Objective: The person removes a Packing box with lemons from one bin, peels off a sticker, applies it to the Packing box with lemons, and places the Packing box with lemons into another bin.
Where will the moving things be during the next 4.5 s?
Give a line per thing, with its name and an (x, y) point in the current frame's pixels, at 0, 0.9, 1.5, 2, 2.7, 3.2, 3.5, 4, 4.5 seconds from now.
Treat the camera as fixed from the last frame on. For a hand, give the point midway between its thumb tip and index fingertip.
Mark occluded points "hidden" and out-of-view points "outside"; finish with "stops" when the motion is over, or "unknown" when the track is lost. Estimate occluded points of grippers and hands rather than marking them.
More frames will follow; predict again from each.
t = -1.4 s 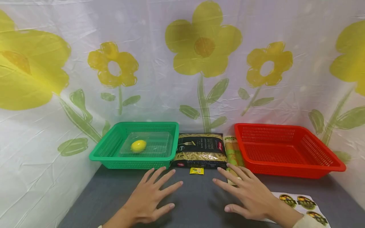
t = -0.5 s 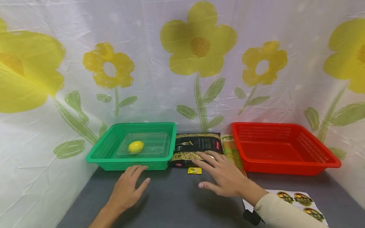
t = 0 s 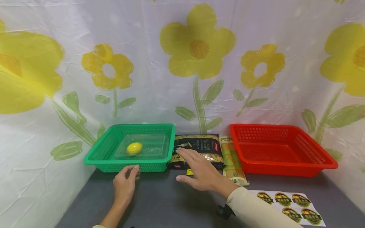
clear plastic box with a lemon: (142, 146) (142, 146) (142, 146) (139, 144) (133, 144) (134, 144) (135, 143) (142, 136) (153, 128)
left hand: (135, 165) (118, 161) (117, 160) (116, 161) stops
right hand: (172, 163) (152, 145) (154, 131) (154, 140) (152, 141) (153, 137) (154, 136) (163, 130) (175, 126)

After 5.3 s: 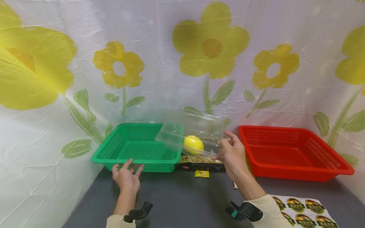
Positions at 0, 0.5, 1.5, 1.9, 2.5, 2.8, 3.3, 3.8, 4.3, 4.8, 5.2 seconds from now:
clear plastic box with a lemon: (192, 134) (202, 151) (208, 183) (209, 191) (209, 191) stops
left hand: (124, 161) (124, 161) (124, 161) (124, 160) (126, 160) (130, 161) (156, 168) (173, 176) (176, 177) stops
right hand: (217, 135) (228, 151) (235, 180) (235, 188) (237, 189) (237, 185) (251, 182) (264, 184) (266, 189) (267, 195) (266, 197)

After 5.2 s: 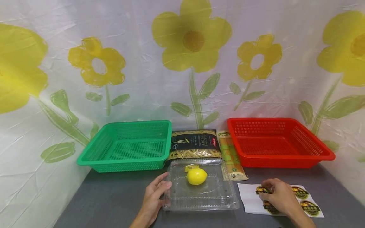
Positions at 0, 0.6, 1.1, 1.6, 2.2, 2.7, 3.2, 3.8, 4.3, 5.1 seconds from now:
round black and yellow fruit sticker: (262, 191) (262, 191) (262, 190) (261, 185) (243, 171) (223, 167) (207, 166) (198, 173) (197, 176) (197, 177)
right hand: (254, 188) (255, 188) (256, 187) (253, 180) (237, 166) (218, 163) (201, 163) (193, 169) stops

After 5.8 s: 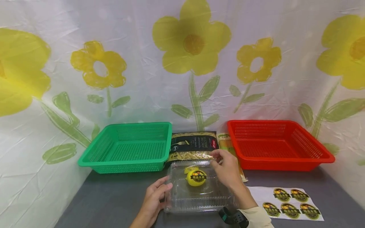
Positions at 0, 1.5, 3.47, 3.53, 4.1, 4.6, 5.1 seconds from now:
clear plastic box with a lemon: (200, 186) (203, 184) (265, 131) (267, 131) (268, 137) (265, 140) (264, 140)
round black and yellow fruit sticker: (198, 176) (199, 174) (260, 121) (262, 121) (267, 130) (266, 137) (265, 136)
left hand: (166, 177) (169, 182) (234, 132) (236, 132) (245, 135) (246, 140) (241, 139)
right hand: (207, 157) (291, 158) unknown

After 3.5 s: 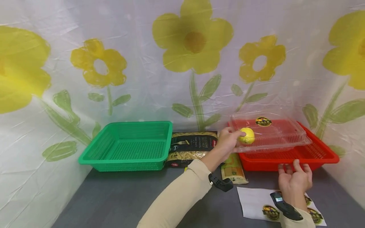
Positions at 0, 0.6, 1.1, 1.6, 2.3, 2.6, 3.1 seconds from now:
clear plastic box with a lemon: (269, 132) (270, 138) (267, 141) (266, 141) (269, 145) stops
round black and yellow fruit sticker: (263, 122) (269, 130) (268, 138) (267, 137) (267, 141) stops
left hand: (237, 133) (246, 136) (247, 140) (242, 139) (215, 142) (202, 150) (183, 165)

